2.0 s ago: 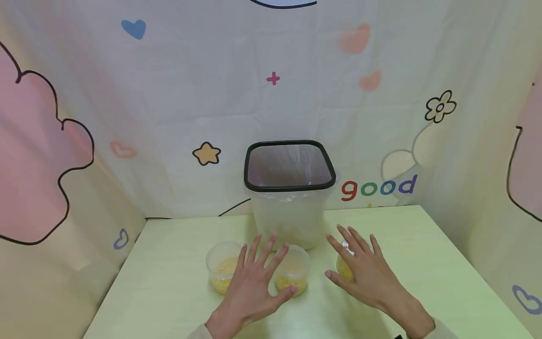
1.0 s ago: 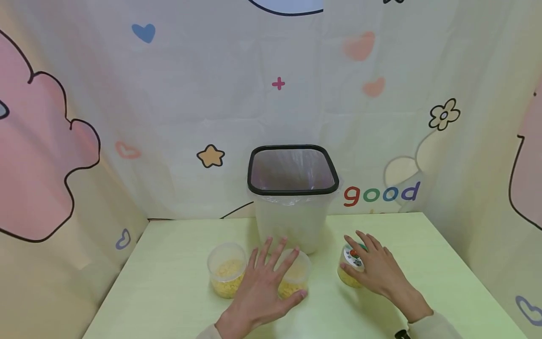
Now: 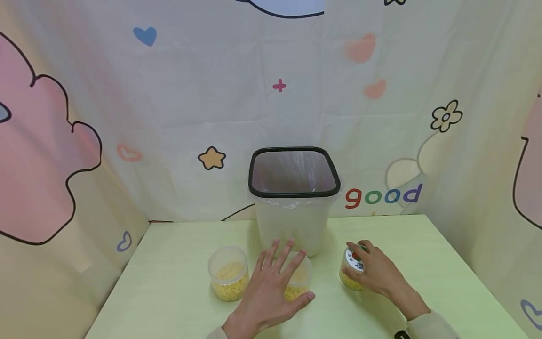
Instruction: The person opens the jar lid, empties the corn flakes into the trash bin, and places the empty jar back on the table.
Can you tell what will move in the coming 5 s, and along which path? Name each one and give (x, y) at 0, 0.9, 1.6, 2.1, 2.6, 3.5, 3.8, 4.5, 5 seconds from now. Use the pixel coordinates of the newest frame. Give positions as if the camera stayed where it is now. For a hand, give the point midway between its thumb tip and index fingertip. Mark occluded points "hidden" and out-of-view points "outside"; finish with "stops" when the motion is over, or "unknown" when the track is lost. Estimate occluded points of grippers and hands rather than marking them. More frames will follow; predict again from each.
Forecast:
clear plastic jar of corn flakes: (351, 274) (346, 256) (334, 246) (320, 247) (308, 251) (297, 256) (296, 257) stops
white jar lid with colorful label: (357, 257) (360, 247) (353, 243) (340, 244) (327, 248) (313, 255) (312, 256) stops
left hand: (308, 265) (310, 261) (310, 259) (309, 256) (308, 251) (302, 247) (301, 248) (296, 251) (294, 253)
right hand: (342, 251) (342, 239) (334, 233) (320, 232) (309, 236) (296, 244) (295, 245) (298, 243) (292, 248)

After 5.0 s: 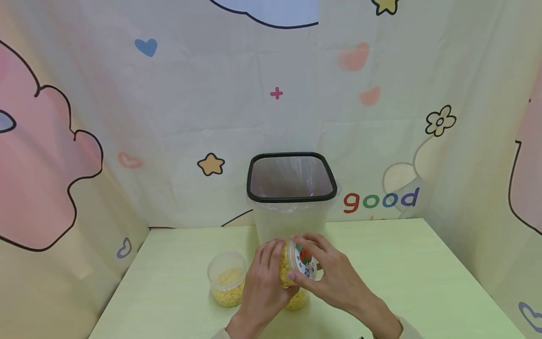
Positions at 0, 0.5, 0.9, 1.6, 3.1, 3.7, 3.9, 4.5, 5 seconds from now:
right hand: (290, 251) (290, 258) (292, 265) (296, 246) (295, 266) (297, 245) (298, 240) (294, 253) (295, 263)

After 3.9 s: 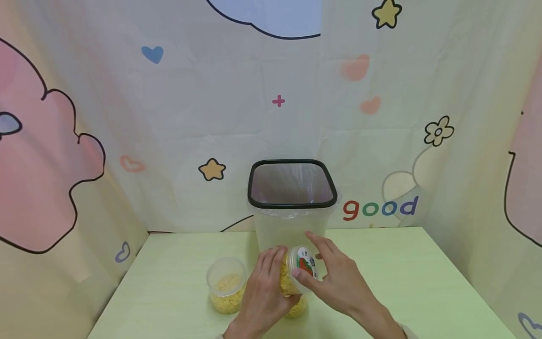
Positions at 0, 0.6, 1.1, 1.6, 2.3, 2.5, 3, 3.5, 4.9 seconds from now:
right hand: (299, 246) (295, 259) (296, 268) (295, 269) (299, 250) (297, 252) (296, 264) (297, 266) (293, 261)

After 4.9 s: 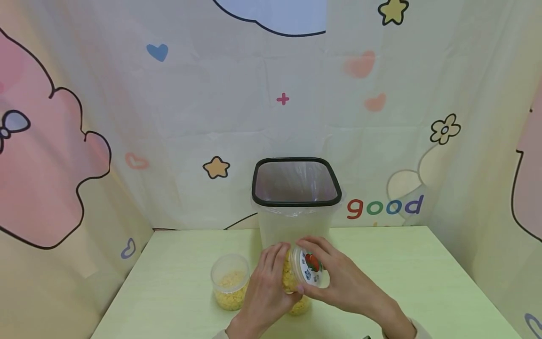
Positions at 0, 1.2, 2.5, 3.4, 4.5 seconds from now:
white jar lid with colorful label: (311, 266) (348, 267) (366, 282) (369, 292) (370, 295)
left hand: (296, 260) (292, 258) (288, 259) (286, 260) (284, 260)
right hand: (297, 259) (331, 260) (351, 276) (356, 286) (354, 286)

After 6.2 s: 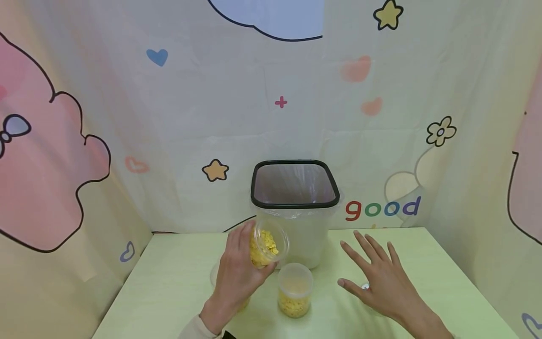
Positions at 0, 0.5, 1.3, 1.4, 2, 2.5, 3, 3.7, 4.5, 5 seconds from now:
clear plastic jar of corn flakes: (266, 245) (262, 229) (259, 210) (259, 209) (258, 196) (258, 187) (260, 181) (262, 175) (266, 171) (268, 168)
left hand: (268, 238) (263, 225) (263, 207) (261, 205) (261, 193) (261, 184) (263, 179) (265, 174) (269, 171) (271, 167)
right hand: (337, 256) (334, 240) (325, 209) (322, 207) (323, 186) (323, 176) (321, 175) (327, 176) stops

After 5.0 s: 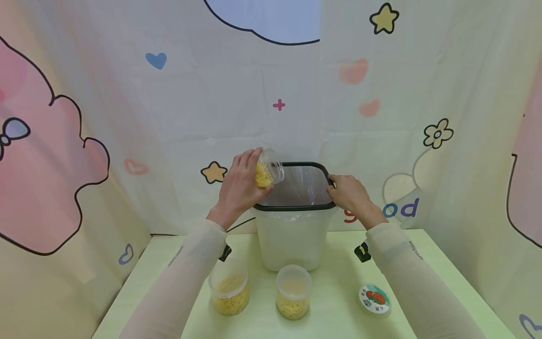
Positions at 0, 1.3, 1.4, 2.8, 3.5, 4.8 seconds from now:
clear plastic jar of corn flakes: (266, 169) (271, 169) (272, 170) (273, 176) (275, 176) (278, 176)
left hand: (269, 168) (277, 169) stops

